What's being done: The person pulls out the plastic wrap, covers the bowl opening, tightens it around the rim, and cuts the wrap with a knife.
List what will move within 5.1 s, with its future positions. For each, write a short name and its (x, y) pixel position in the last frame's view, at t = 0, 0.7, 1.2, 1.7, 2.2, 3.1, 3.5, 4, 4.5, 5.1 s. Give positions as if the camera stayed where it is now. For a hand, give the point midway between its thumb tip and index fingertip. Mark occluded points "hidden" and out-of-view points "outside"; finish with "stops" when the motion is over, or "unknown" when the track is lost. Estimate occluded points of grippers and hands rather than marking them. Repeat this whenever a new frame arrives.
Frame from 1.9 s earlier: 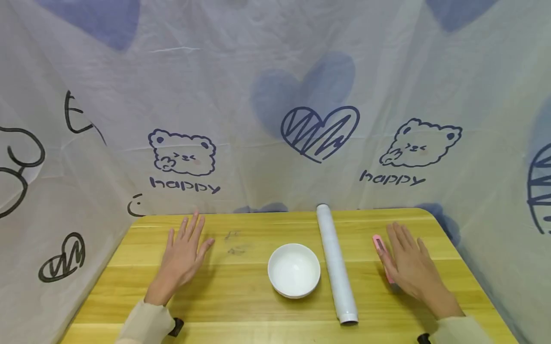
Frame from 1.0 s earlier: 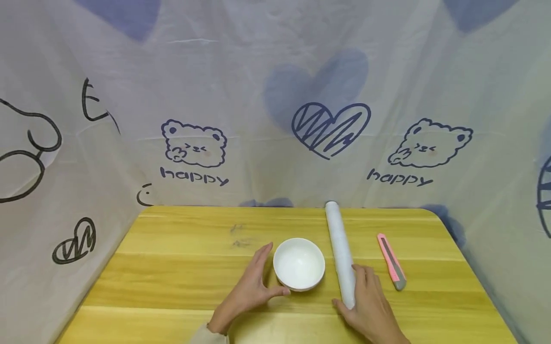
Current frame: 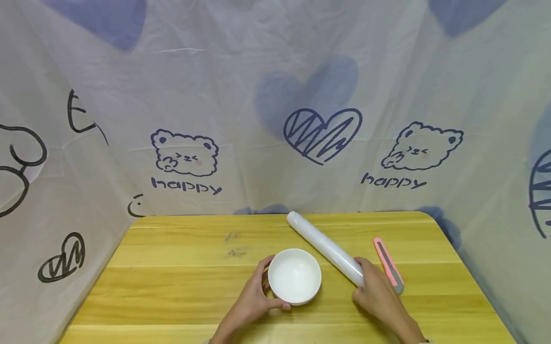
white bowl: (294, 276) (295, 275) (302, 272) stops
roll of plastic wrap: (333, 253) (310, 236) (299, 235) stops
left hand: (280, 273) (278, 270) (285, 265) (285, 261) (276, 230) (289, 230) (287, 229) (287, 228) (287, 224) (271, 228)
right hand: (351, 267) (335, 237) (326, 228) (322, 228) (321, 228) (306, 230) (307, 231) (307, 226) (310, 229) (317, 224)

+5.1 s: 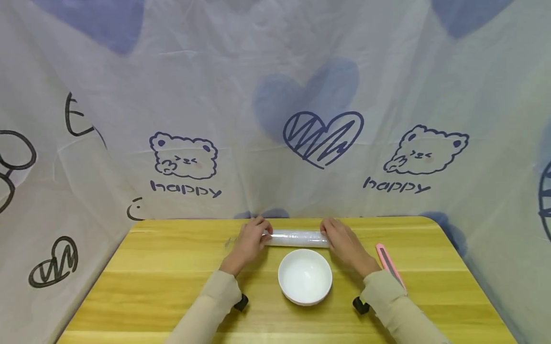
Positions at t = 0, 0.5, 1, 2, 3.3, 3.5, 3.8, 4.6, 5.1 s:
roll of plastic wrap: (297, 239) (297, 240) (297, 242) (301, 242) (303, 243) (303, 245) (303, 247) (303, 251) (303, 252)
left hand: (271, 232) (269, 226) (269, 222) (270, 212) (269, 193) (268, 189) (268, 185) (265, 182) (263, 199)
right hand: (318, 229) (318, 225) (319, 223) (322, 214) (326, 194) (327, 192) (329, 189) (331, 183) (333, 201)

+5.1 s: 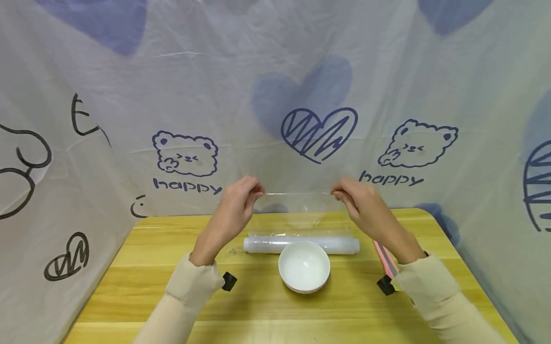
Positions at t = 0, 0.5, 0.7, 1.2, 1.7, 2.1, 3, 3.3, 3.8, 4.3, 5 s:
left hand: (263, 193) (261, 218) (261, 233) (263, 275) (263, 301) (266, 313) (270, 287) (275, 279) (280, 266) (280, 262) (281, 260)
right hand: (329, 193) (333, 220) (333, 234) (334, 277) (327, 309) (322, 320) (321, 292) (319, 287) (324, 273) (327, 259) (325, 265)

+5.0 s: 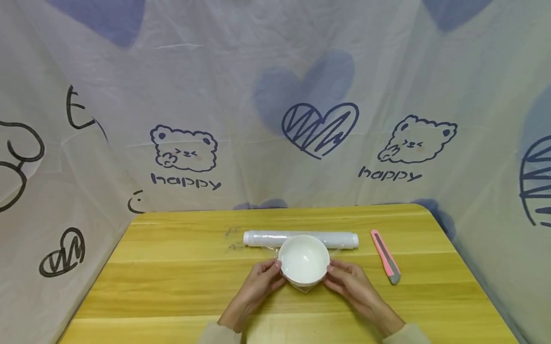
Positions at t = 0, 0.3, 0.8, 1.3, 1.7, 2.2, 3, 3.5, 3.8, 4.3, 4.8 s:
white bowl: (304, 260) (303, 260) (304, 261) (303, 260) (301, 259) (288, 257) (284, 249) stops
roll of plastic wrap: (300, 237) (300, 237) (300, 237) (303, 237) (311, 239) (317, 254) (314, 259) (313, 259) (313, 258) (313, 258) (322, 254)
left hand: (281, 256) (280, 259) (286, 271) (285, 274) (280, 269) (269, 262) (266, 250) (271, 249) stops
right hand: (324, 260) (332, 253) (321, 218) (319, 229) (324, 237) (320, 251) (313, 256) (312, 242) (311, 242) (307, 244) (316, 238)

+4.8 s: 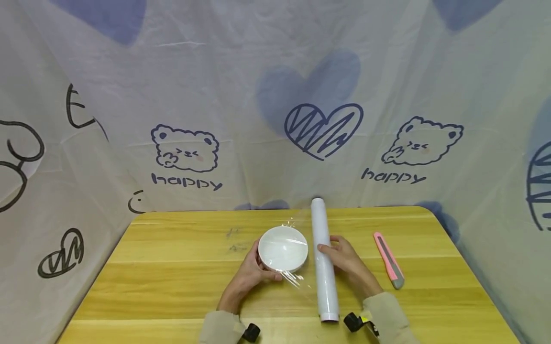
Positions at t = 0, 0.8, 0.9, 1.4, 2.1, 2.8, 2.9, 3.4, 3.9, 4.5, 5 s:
roll of plastic wrap: (324, 257) (329, 254) (330, 253) (335, 256) (336, 260) (336, 264) stops
pink utility knife: (388, 260) (388, 260) (388, 260) (388, 260) (388, 260) (388, 260) (388, 260) (388, 260) (385, 254) (381, 248) (374, 235)
right hand: (318, 240) (322, 233) (325, 232) (329, 239) (330, 241) (329, 245) (330, 244) (331, 242) (360, 237) (371, 243) (366, 235)

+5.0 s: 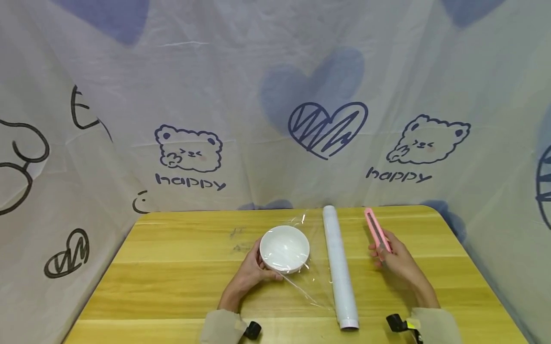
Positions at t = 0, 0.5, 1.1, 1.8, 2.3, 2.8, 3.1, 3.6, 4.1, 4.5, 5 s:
pink utility knife: (380, 235) (379, 239) (376, 243) (363, 246) (334, 220) (329, 220) (335, 222) stops
left hand: (274, 251) (274, 251) (274, 250) (271, 249) (269, 232) (306, 213) (315, 218) (315, 216) (319, 213) stops
right hand: (370, 235) (369, 237) (369, 243) (353, 235) (323, 218) (317, 216) (323, 215) (329, 213) (332, 214) (330, 210) (326, 210)

